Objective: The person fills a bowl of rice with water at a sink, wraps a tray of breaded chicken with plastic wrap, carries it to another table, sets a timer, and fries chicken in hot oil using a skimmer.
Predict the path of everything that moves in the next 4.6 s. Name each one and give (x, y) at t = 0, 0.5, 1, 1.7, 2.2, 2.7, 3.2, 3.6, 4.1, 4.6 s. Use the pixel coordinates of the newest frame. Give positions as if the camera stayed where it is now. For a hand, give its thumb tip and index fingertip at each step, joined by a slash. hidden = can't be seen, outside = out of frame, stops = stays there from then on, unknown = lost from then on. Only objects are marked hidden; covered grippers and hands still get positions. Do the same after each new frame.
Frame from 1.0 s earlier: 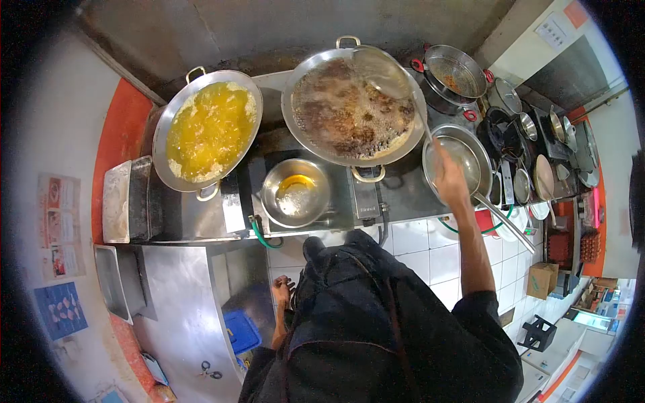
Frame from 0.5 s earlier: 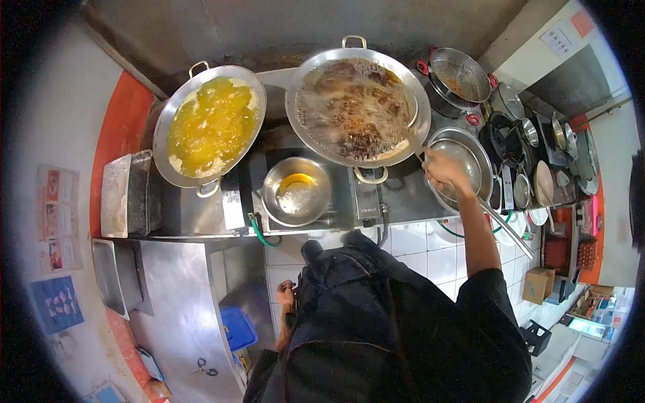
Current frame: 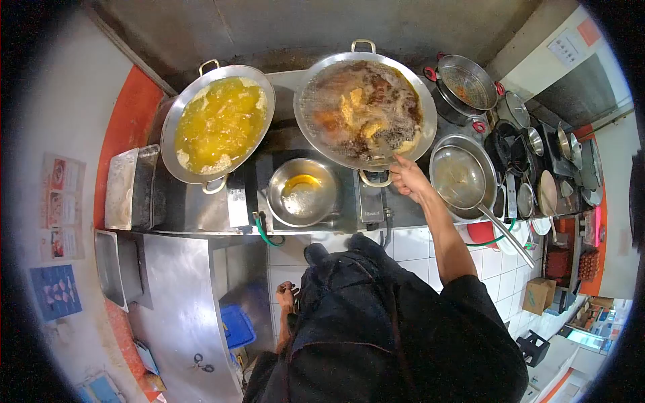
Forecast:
long-handled metal mesh skimmer: (371, 126) (380, 121) (407, 115) (413, 80) (410, 73) (413, 109) (303, 142) (290, 200) (301, 200) (301, 200)
batch of golden fried chicken pieces: (358, 113) (370, 111) (387, 112) (362, 113) stops
left hand: (289, 282)/(289, 282) (291, 282)/(291, 282) (286, 275)/(286, 276) (287, 276)/(285, 276) (285, 282)/(283, 280) (275, 298)/(276, 298) (290, 316)/(290, 314) (307, 355)/(307, 354) (309, 363)/(310, 361) (308, 368)/(310, 366)
right hand: (392, 167)/(394, 154) (415, 182)/(416, 167) (428, 187)/(433, 169) (454, 174)/(453, 140) (446, 178)/(445, 152) (416, 209)/(425, 188) (357, 283)/(353, 256) (329, 288)/(326, 267) (330, 279)/(329, 268) (348, 328)/(356, 313)

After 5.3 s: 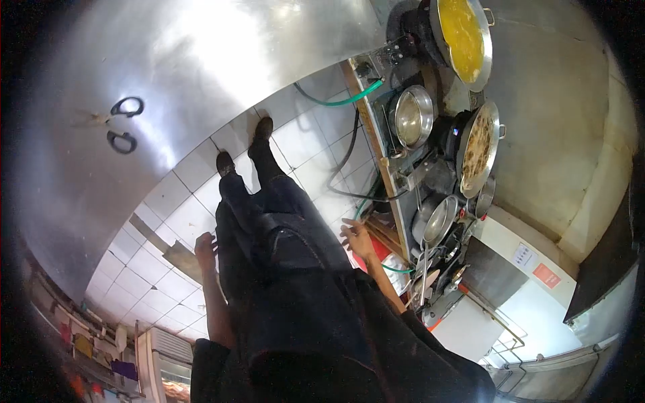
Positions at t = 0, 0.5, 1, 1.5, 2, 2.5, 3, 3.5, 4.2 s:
left hand: (207, 236)/(208, 232) (235, 207)/(238, 209) (237, 197)/(237, 202) (220, 232)/(221, 231) (231, 280)/(238, 279) (228, 262)/(223, 259) (223, 267)/(223, 264) (214, 287)/(216, 283) (198, 300)/(204, 296)
right hand: (343, 227)/(343, 220) (355, 170)/(351, 167) (352, 164)/(348, 159) (329, 176)/(327, 167) (296, 209)/(294, 197) (298, 205)/(294, 191) (283, 200)/(284, 191) (202, 231)/(198, 216) (108, 339)/(107, 336)

